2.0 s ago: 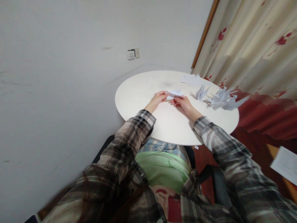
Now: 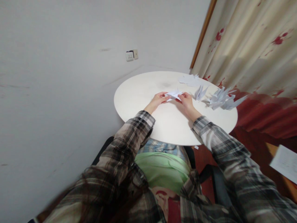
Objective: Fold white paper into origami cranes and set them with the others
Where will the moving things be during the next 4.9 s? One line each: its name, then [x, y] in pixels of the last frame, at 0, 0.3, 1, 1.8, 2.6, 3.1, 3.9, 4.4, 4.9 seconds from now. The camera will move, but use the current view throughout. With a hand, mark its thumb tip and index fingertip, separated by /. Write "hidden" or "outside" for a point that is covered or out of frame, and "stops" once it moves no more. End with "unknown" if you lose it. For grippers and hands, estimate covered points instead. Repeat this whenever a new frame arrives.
left hand: [171, 97]/[170, 94] [168, 95]/[167, 95] [168, 96]/[168, 96] [166, 89]/[166, 95] [167, 95]/[165, 94] [166, 97]/[165, 94] [171, 97]/[169, 95] [171, 100]/[170, 97] [173, 103]/[172, 99]
right hand: [177, 95]/[180, 95] [177, 92]/[181, 89] [176, 96]/[176, 94] [176, 96]/[177, 96] [181, 90]/[181, 92] [178, 91]/[179, 93] [178, 93]/[181, 90] [178, 92]/[181, 89] [175, 95]/[179, 91]

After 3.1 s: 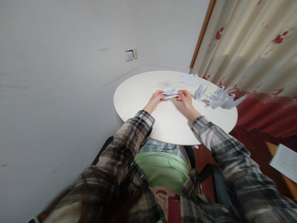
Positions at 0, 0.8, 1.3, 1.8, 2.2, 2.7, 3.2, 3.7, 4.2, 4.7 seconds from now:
white paper origami crane: [170, 94] [173, 98] [174, 98] [174, 99] [171, 98] [171, 97] [172, 95] [170, 93] stops
left hand: [166, 97]/[164, 93] [170, 96]/[169, 95] [171, 100]/[170, 96] [172, 102]/[172, 99] [170, 99]/[168, 97] [167, 96]/[166, 96] [170, 97]/[170, 96] [167, 94]/[166, 92] stops
right hand: [178, 90]/[179, 92] [178, 92]/[181, 90] [177, 92]/[181, 89] [175, 95]/[179, 90] [173, 97]/[175, 98] [174, 97]/[175, 97] [174, 94]/[176, 96] stops

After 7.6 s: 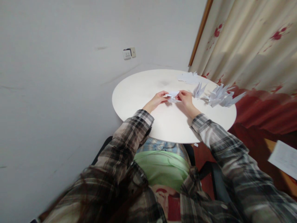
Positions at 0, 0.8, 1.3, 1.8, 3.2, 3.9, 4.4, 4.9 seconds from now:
white paper origami crane: [173, 97] [173, 99] [170, 95] [168, 93] [167, 93] [168, 96] [170, 96] [171, 97]
left hand: [171, 99]/[169, 95] [169, 100]/[169, 96] [167, 95]/[166, 92] [165, 95]/[164, 91] [165, 93]/[163, 91] [165, 95]/[165, 92] [168, 95]/[166, 93] [168, 95]/[167, 93]
right hand: [178, 94]/[177, 95] [175, 96]/[181, 97] [175, 96]/[176, 95] [174, 90]/[169, 99] [171, 96]/[171, 96] [171, 100]/[168, 99] [169, 99]/[168, 98] [171, 99]/[169, 97]

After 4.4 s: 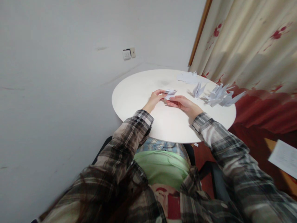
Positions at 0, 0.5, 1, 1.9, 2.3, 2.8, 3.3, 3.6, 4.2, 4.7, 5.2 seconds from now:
right hand: [169, 99]/[168, 98] [171, 99]/[169, 97] [169, 101]/[171, 98] [170, 99]/[171, 97] [171, 97]/[172, 96] [175, 96]/[172, 98] [173, 95]/[170, 98] [180, 94]/[176, 87] [176, 95]/[176, 88] [175, 98]/[172, 95] [173, 96]/[175, 99]

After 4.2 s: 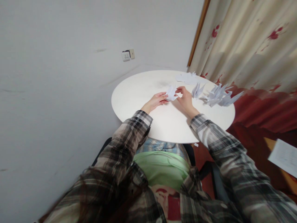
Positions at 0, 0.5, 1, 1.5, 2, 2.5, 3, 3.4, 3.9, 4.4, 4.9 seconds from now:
left hand: [168, 96]/[170, 94] [167, 95]/[169, 92] [170, 97]/[168, 94] [170, 98]/[169, 95] [170, 96]/[168, 94] [165, 93]/[164, 92] stops
right hand: [176, 95]/[175, 89] [174, 98]/[171, 96] [172, 97]/[174, 99] [174, 99]/[179, 99] [172, 100]/[178, 100] [176, 95]/[176, 93] [173, 98]/[173, 98] [173, 100]/[173, 100] [172, 96]/[174, 98] [172, 95]/[172, 97] [169, 95]/[171, 99]

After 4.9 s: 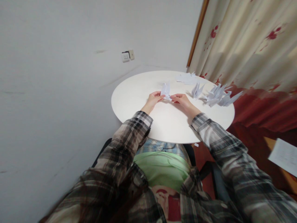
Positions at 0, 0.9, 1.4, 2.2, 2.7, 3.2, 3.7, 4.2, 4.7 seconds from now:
white paper origami crane: [166, 94] [167, 93] [167, 93] [168, 96] [168, 95] [168, 95] [167, 96] [169, 99] [169, 100]
left hand: [166, 96]/[164, 94] [167, 97]/[164, 95] [165, 94]/[166, 94] [165, 99]/[166, 100] [166, 99]/[166, 100] [167, 99]/[165, 102] [165, 97]/[164, 99] [167, 97]/[167, 97] [166, 97]/[165, 97]
right hand: [169, 96]/[171, 99] [170, 99]/[171, 99] [173, 98]/[172, 100] [173, 96]/[174, 98] [174, 95]/[175, 96] [175, 93]/[175, 94] [179, 89]/[177, 92] [173, 96]/[173, 97] [172, 97]/[173, 97]

